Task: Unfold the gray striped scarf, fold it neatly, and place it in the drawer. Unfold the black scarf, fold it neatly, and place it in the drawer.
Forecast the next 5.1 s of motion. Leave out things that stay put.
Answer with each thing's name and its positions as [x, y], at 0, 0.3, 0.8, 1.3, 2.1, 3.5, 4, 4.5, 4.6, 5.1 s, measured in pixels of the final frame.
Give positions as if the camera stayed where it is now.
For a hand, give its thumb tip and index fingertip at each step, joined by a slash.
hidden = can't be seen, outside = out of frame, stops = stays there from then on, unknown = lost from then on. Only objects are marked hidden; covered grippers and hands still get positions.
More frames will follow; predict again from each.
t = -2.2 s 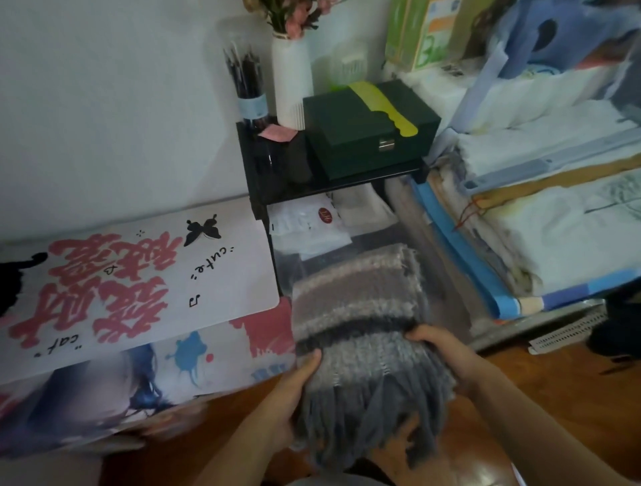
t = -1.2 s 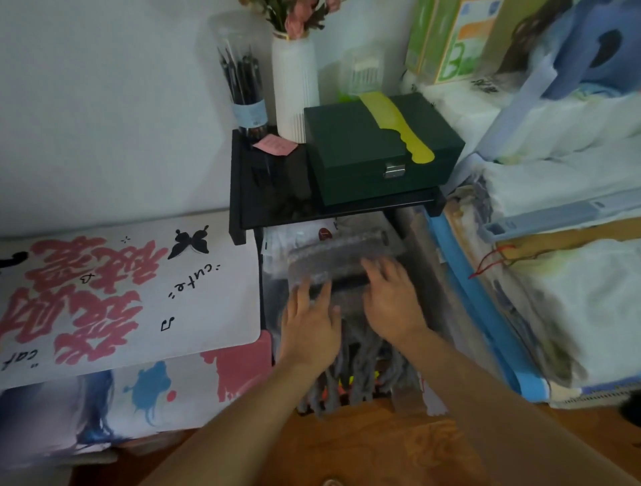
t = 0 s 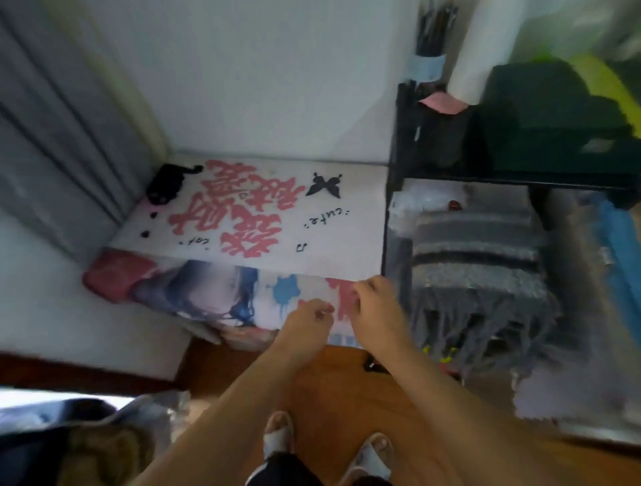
black scarf: [30, 456] [30, 456] [30, 456] [30, 456] outside outside outside outside outside outside
left hand: [325, 316]/[333, 312] [146, 470]/[153, 469] outside outside outside outside outside unknown
right hand: [358, 297]/[353, 291] [205, 392]/[200, 392] outside outside outside outside outside outside outside outside

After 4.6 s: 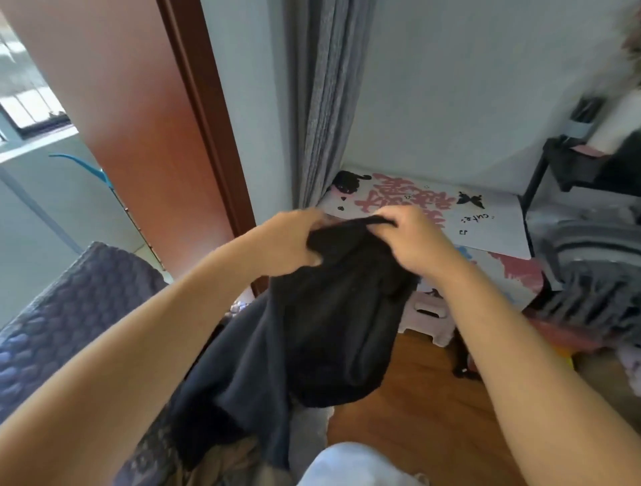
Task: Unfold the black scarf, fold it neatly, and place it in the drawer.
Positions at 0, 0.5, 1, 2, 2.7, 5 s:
black scarf: [306, 331] [318, 322] [313, 335] [323, 363] [318, 335] [434, 215]
left hand: [320, 251]/[323, 240] [208, 247]/[227, 251] [388, 369]/[345, 301] [317, 285]/[330, 268] [308, 219]/[319, 226] [359, 158]/[356, 159]
right hand: [367, 223]/[361, 229] [460, 228]/[447, 222] [461, 199]/[450, 197] [338, 283]/[333, 278] [336, 252]/[342, 226] [547, 192]/[547, 199]

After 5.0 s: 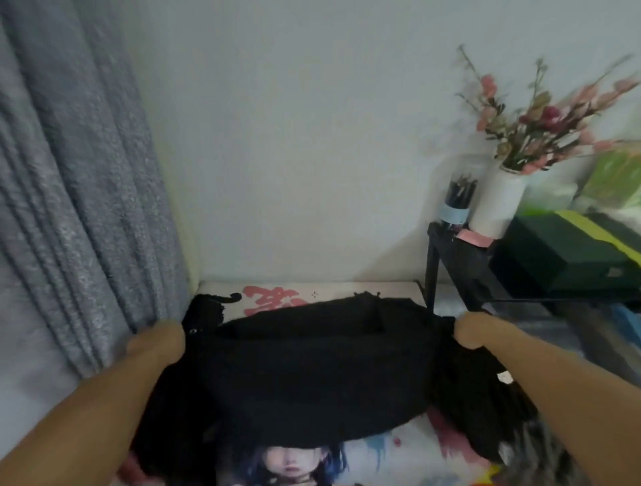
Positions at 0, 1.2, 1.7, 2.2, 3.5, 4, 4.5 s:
black scarf: [325, 376] [340, 367] [254, 366] [311, 372] outside outside outside
left hand: [185, 327]/[185, 322] [178, 413]/[187, 413] [306, 438]/[296, 398] [237, 410]/[239, 397] outside unknown
right hand: [459, 329]/[460, 332] [511, 406]/[498, 392] [274, 345]/[265, 336] [407, 442]/[424, 394] outside unknown

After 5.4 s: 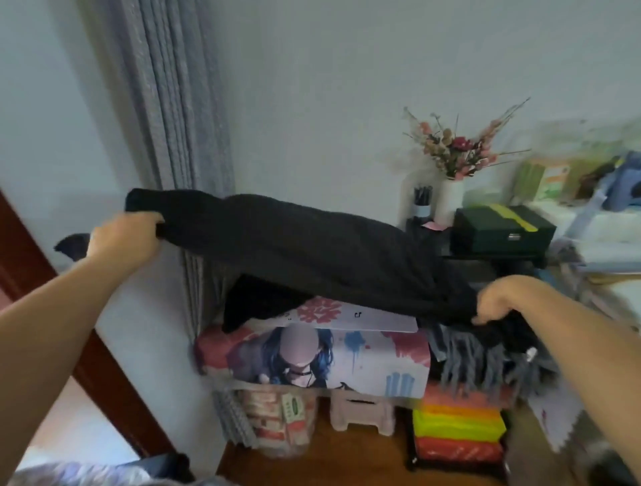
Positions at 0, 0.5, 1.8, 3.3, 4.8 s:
black scarf: [311, 256] [334, 348] [347, 387] [341, 367] [342, 355]
left hand: [147, 233]/[158, 227] [170, 438]/[177, 412] outside [352, 433]/[341, 412] [356, 405]/[368, 406]
right hand: [471, 311]/[485, 308] [506, 407]/[487, 401] outside [390, 410]/[383, 403] [367, 420]/[369, 396]

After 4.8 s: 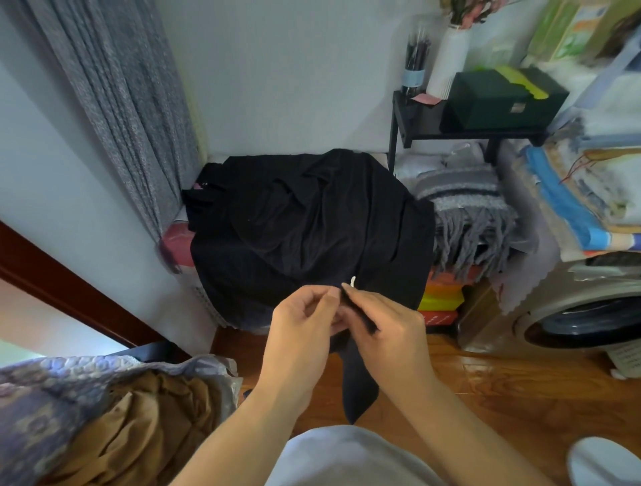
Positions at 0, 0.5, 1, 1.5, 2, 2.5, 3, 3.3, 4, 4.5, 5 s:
black scarf: [316, 240] [306, 245] [309, 159] [309, 157] [362, 185] [377, 187] [370, 186] [376, 174] [376, 213] [354, 226] [321, 166]
left hand: [333, 292]/[346, 292] [373, 194]/[376, 157] [369, 103]/[373, 85] [336, 117]/[339, 114] [376, 150]/[369, 169] [355, 188]/[363, 186] [340, 179]/[352, 171] [355, 177]/[371, 180] [330, 215]/[320, 230] [302, 228]/[308, 222] [359, 198]/[359, 200]
right hand: [344, 305]/[347, 281] [391, 147]/[376, 145] outside outside outside outside outside outside outside/[585, 5] [550, 103]/[549, 104] [358, 197]/[349, 170]

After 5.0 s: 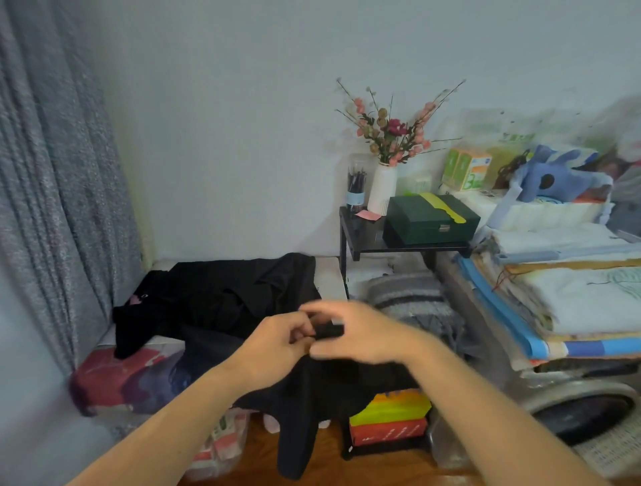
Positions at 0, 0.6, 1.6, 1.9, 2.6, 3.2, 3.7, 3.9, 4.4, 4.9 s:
black scarf: [270, 311] [268, 353] [252, 318] [255, 311] [273, 307] [281, 304] [285, 311] [276, 318] [237, 328] [253, 234]
left hand: [312, 340]/[313, 347] [302, 310]/[294, 318] [291, 263]/[303, 291] [289, 244]/[299, 277] [278, 301]/[266, 309] [286, 306]/[289, 289] [247, 312]/[247, 313] [231, 319]/[227, 327] [171, 365]/[179, 360] [134, 135]/[137, 136]
right hand: [311, 347]/[300, 313] [313, 309]/[308, 310] [307, 271]/[301, 272] [309, 267]/[303, 270] [372, 199]/[363, 201] [375, 176]/[364, 178] [422, 202]/[420, 217] [425, 213]/[420, 225] [368, 358]/[363, 363] [333, 157]/[340, 162]

